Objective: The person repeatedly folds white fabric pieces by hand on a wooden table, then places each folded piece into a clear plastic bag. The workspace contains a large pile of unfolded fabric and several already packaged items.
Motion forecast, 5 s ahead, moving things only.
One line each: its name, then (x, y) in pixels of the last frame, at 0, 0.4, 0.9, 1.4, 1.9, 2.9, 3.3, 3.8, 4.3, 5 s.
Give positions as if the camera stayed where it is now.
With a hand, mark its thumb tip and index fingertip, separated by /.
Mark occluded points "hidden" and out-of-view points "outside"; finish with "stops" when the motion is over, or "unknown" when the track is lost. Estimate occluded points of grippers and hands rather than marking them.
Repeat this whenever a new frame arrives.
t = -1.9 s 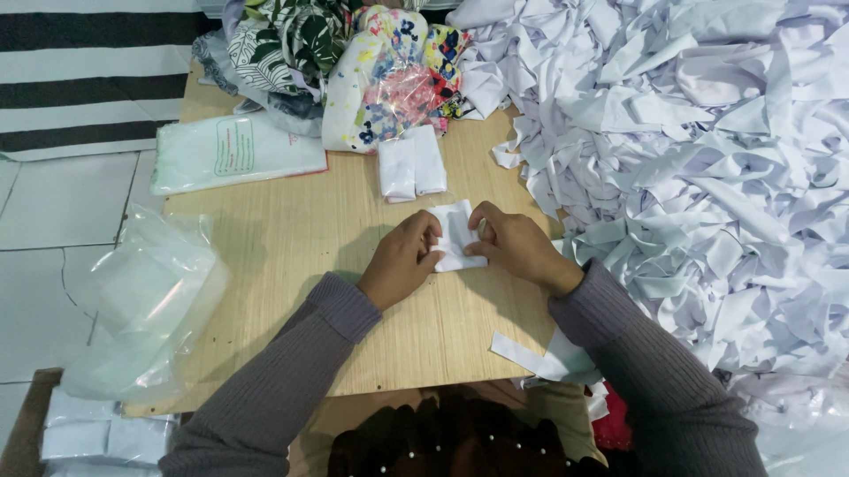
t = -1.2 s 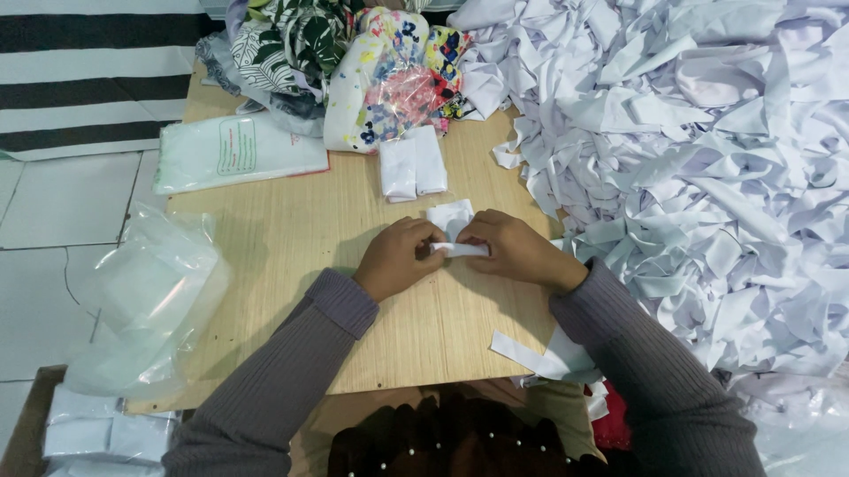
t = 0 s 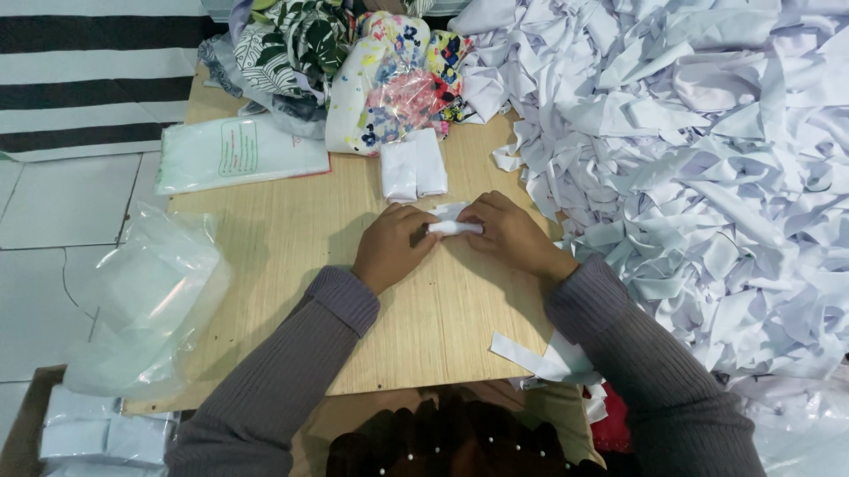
small folded white fabric piece: (452, 223) (449, 210) (454, 216) (457, 222) (485, 191) (515, 174) (477, 214) (457, 204) (445, 204) (433, 197)
clear plastic bag with folded white fabric: (411, 147) (411, 147) (411, 147) (411, 147) (407, 142) (390, 200) (391, 201) (414, 217) (418, 221) (411, 219)
left hand: (436, 232)/(437, 222) (428, 209)/(427, 203) (444, 224)/(434, 213) (446, 229)/(438, 218) (441, 201)/(435, 169) (453, 217)/(436, 205) (445, 210)/(440, 210) (484, 237)/(478, 236) (490, 241)/(488, 236) (466, 231)/(456, 188)
right hand: (465, 235)/(460, 217) (466, 200)/(467, 194) (462, 218)/(471, 209) (460, 227)/(453, 208) (488, 190)/(487, 177) (518, 174)/(524, 159) (474, 210)/(473, 197) (474, 206)/(475, 199) (473, 213)/(473, 182) (472, 219)/(463, 180)

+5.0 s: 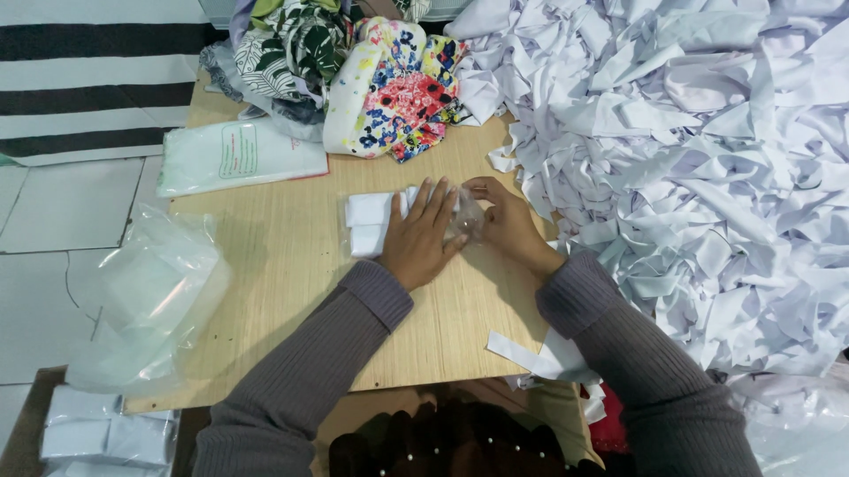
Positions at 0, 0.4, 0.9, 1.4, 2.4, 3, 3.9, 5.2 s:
small folded white fabric piece: (432, 200) (431, 196) (431, 196) (431, 196) (417, 154) (447, 168) stops
clear plastic bag with folded white fabric: (411, 221) (412, 220) (408, 221) (411, 219) (404, 172) (432, 188) stops
wide white fabric strip: hidden hidden hidden hidden hidden hidden (726, 221) (764, 151)
left hand: (466, 233)/(456, 192) (472, 235)/(451, 189) (478, 237)/(449, 184) (479, 240)/(444, 186) (421, 200)/(392, 154) (515, 188)/(501, 150) (696, 224)/(650, 225) (723, 106)/(704, 105)
right hand: (472, 222)/(463, 183) (494, 214)/(481, 185) (471, 188)/(472, 198) (485, 205)/(505, 136) (429, 204)/(429, 161) (528, 154)/(526, 132) (785, 213)/(774, 208) (838, 116)/(825, 115)

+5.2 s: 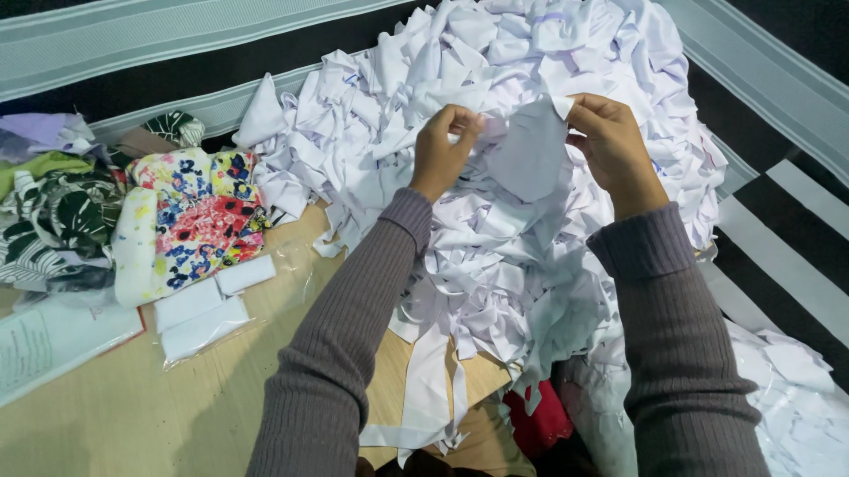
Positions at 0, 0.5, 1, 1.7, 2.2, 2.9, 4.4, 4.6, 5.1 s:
wide white fabric strip: (527, 146) (537, 128) (505, 154) (525, 106) (491, 119) (486, 153) (610, 191) (462, 244) (323, 353)
left hand: (485, 119)/(475, 121) (491, 133)/(492, 131) (513, 107)/(502, 125) (469, 51)/(465, 77) (417, 69)/(419, 91) (506, 135)/(492, 82) (500, 234)/(500, 220) (395, 259)/(394, 242) (282, 360)/(272, 338)
right hand: (556, 109)/(550, 109) (585, 79)/(592, 97) (519, 132)/(503, 84) (534, 111)/(537, 103) (561, 125)/(557, 127) (510, 110)/(498, 75) (626, 31)/(620, 47) (530, 142)/(544, 132) (416, 292)/(403, 252)

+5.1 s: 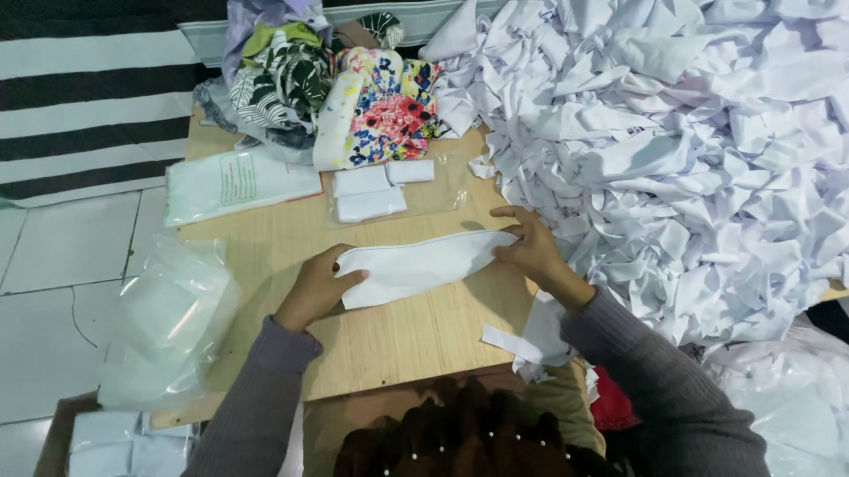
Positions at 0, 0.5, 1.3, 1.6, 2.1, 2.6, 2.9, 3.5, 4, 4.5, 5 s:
wide white fabric strip: (422, 265) (408, 275) (412, 280) (412, 280) (412, 280) (412, 280) (412, 280) (412, 280) (412, 280) (412, 280) (399, 282)
narrow white fabric strip: hidden hidden hidden hidden (637, 131) (709, 132) (655, 126) (446, 224) (419, 273) stops
left hand: (366, 275)/(360, 254) (348, 271)/(340, 254) (529, 217)/(537, 198) (555, 151)/(558, 132) (609, 122)/(598, 114) (730, 93)/(699, 106) (609, 89)/(582, 95) (393, 231)/(394, 209) (379, 285)/(375, 277) (367, 295)/(356, 299) (367, 279)/(348, 285)
right hand: (494, 256)/(493, 215) (496, 254)/(490, 237) (688, 199)/(691, 178) (691, 208)/(695, 192) (712, 162)/(728, 152) (693, 148)/(692, 157) (694, 156)/(696, 127) (500, 217)/(483, 207) (473, 262)/(463, 264) (474, 277)/(472, 274) (483, 266)/(494, 248)

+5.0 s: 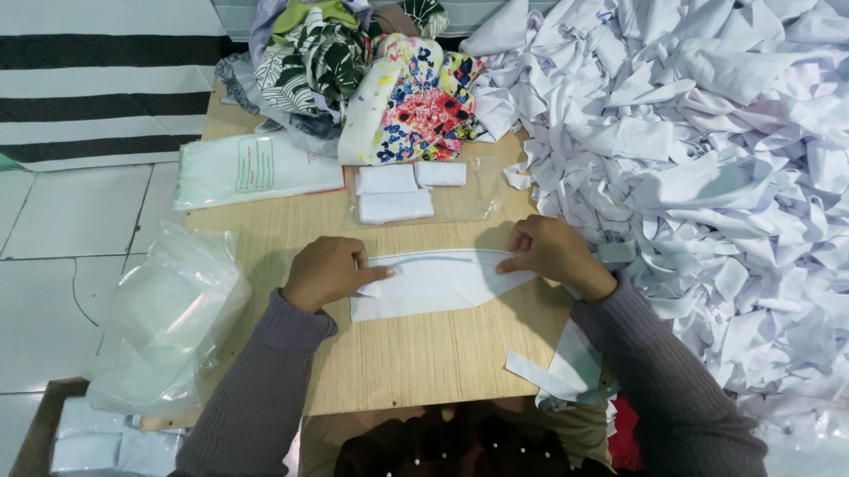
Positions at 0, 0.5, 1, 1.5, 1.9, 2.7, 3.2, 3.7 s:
wide white fabric strip: (431, 289) (428, 276) (414, 278) (430, 282) (429, 280) (445, 271) (446, 264) (462, 261)
narrow white fabric strip: (435, 272) (405, 274) hidden hidden hidden hidden hidden hidden
left hand: (383, 273)/(362, 277) (470, 305)/(471, 287) (462, 283)/(442, 247) (432, 268)/(437, 267) (418, 270)/(422, 249) (406, 274)/(392, 259) (404, 263)/(393, 240) (433, 258)/(426, 234)
right hand: (502, 271)/(515, 253) (488, 259)/(499, 251) (458, 257)/(446, 232) (474, 254)/(461, 235) (471, 264)/(464, 242) (490, 252)/(487, 211) (484, 254)/(484, 212) (481, 251)/(486, 207)

